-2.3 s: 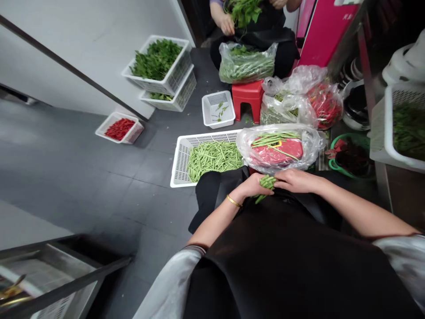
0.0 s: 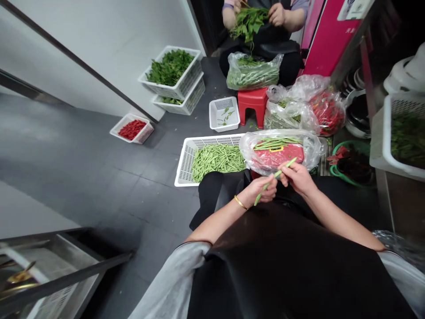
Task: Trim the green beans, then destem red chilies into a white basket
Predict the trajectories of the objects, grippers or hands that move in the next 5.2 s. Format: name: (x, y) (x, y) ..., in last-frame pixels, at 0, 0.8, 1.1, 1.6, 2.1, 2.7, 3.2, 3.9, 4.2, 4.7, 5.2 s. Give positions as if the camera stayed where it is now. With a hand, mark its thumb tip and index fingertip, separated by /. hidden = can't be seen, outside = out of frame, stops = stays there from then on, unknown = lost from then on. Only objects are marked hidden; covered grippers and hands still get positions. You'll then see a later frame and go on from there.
clear plastic bag of green beans: (280, 151) (280, 151) (280, 151) (279, 153) (284, 139) (285, 142) (281, 146) stops
handful of green bean pieces: (274, 178) (276, 184) (266, 181) (237, 143) (243, 127) (265, 150) (262, 162) (259, 159) (257, 161) (265, 164) (264, 182)
long green bean: hidden hidden hidden hidden hidden hidden hidden (266, 154) (264, 156) (275, 160) (278, 171)
left hand: (273, 172)/(268, 187) (282, 187)/(275, 192) (268, 165)/(270, 176) (248, 148)/(241, 143) (250, 129)/(244, 133) (270, 150)/(273, 142) (265, 164)/(264, 160) (270, 151)/(263, 158) (270, 155)/(261, 161) (279, 165)/(274, 169) (274, 170)/(271, 176)
right hand: (282, 172)/(278, 171) (278, 180)/(286, 187) (269, 173)/(275, 181) (295, 137)/(297, 131) (313, 103)/(313, 104) (293, 160)/(294, 158) (290, 149)/(289, 148) (279, 167)/(283, 174) (287, 168)/(284, 175) (282, 196)/(285, 203) (276, 167)/(276, 170)

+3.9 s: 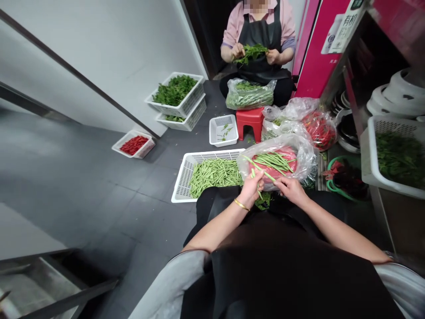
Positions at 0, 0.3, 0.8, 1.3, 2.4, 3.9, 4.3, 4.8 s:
handful of green bean pieces: (254, 175) (253, 177) (261, 181) (260, 198) (251, 188) (252, 202) (250, 199) (253, 198)
long green bean: (262, 170) (259, 172) (270, 176) (274, 187) hidden hidden hidden hidden
long green bean: hidden hidden hidden hidden hidden (254, 182) (265, 179) (265, 196)
left hand: (264, 168)/(259, 174) (264, 172)/(257, 177) (274, 182)/(269, 185) (270, 186)/(267, 192) (254, 173)/(254, 181) (258, 188)/(265, 187) (259, 182)/(258, 190) (269, 194)/(264, 197)
right hand: (274, 182)/(279, 190) (281, 185)/(280, 191) (279, 212)/(282, 219) (271, 183)/(272, 186) (275, 184)/(278, 181) (270, 197)/(274, 200) (278, 175)/(279, 176) (271, 196)/(268, 198)

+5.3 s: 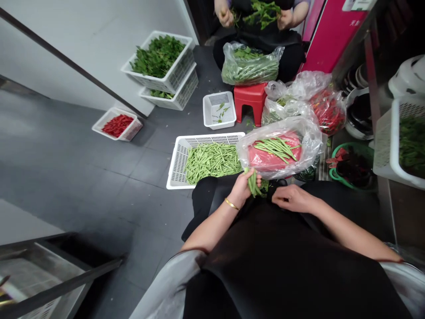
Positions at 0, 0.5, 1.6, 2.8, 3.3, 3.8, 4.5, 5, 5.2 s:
handful of green bean pieces: (253, 183) (252, 181) (260, 208) (270, 201) (254, 180) (263, 185) (265, 197) (263, 196) (263, 194)
long green bean: hidden hidden hidden hidden hidden (272, 187) (272, 185) (286, 175) (290, 168)
left hand: (258, 168)/(258, 174) (263, 169)/(263, 172) (273, 208)/(276, 212) (274, 211)/(266, 206) (259, 172)/(260, 169) (275, 175)/(271, 179) (278, 192)/(274, 189) (273, 196)/(274, 197) (274, 187)/(272, 187)
right hand: (275, 198)/(275, 201) (283, 157)/(286, 158) (281, 199)/(274, 190) (278, 199)/(285, 203) (289, 159)/(293, 158) (276, 191)/(278, 196) (269, 210)/(274, 216) (274, 186)/(275, 185) (272, 179)/(278, 182)

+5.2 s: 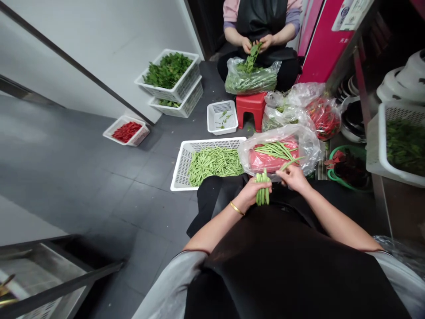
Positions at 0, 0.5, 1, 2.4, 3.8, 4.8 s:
handful of green bean pieces: (262, 188) (266, 180) (269, 173) (268, 186) (273, 186) (254, 177)
long green bean: (288, 165) (268, 192) (274, 181) hidden hidden hidden
long green bean: hidden hidden hidden (274, 172) (264, 197) hidden
right hand: (271, 175)/(277, 178) (281, 180)/(285, 181) (277, 162)/(279, 174) (277, 202)/(281, 206) (284, 195)/(289, 201) (284, 160)/(287, 161)

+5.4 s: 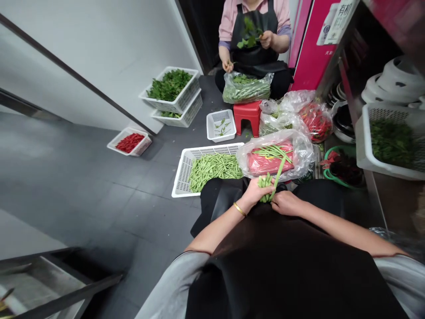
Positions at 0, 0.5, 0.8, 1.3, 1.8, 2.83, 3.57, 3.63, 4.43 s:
handful of green bean pieces: (265, 186) (260, 192) (252, 183) (260, 179) (261, 187) hidden hidden hidden hidden
long green bean: (278, 175) (277, 182) (278, 174) (263, 190) hidden hidden hidden hidden hidden
left hand: (275, 187)/(270, 181) (268, 193)/(270, 188) (252, 172)/(252, 175) (270, 182)/(264, 179) (270, 187)/(269, 183) unknown
right hand: (274, 200)/(278, 206) (288, 199)/(281, 189) (274, 172)/(275, 173) (259, 192)/(269, 196) (274, 180)/(276, 183) (286, 160)/(288, 159) (271, 200)/(276, 206) (271, 205)/(277, 212) (265, 189)/(269, 192)

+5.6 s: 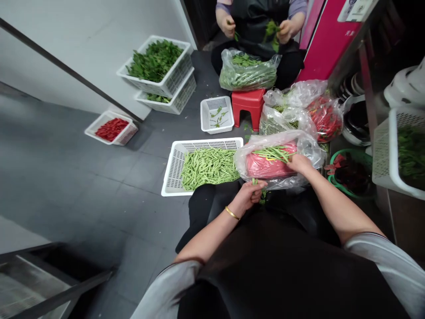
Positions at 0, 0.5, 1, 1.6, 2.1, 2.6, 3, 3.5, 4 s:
handful of green bean pieces: (256, 185) (257, 194) (258, 197) (258, 201) (263, 197) (254, 187) (253, 184) (256, 193) (255, 203)
long green bean: hidden (264, 193) (268, 198) (273, 187) (268, 205) hidden hidden hidden hidden
long green bean: hidden hidden hidden hidden hidden hidden hidden (268, 183) (272, 195)
left hand: (266, 185)/(266, 185) (272, 198)/(267, 198) (275, 204)/(274, 204) (266, 189)/(266, 195) (280, 207)/(269, 206) (261, 180)/(260, 184) (265, 182)/(261, 186) (275, 195)/(271, 191) (269, 204)/(268, 201)

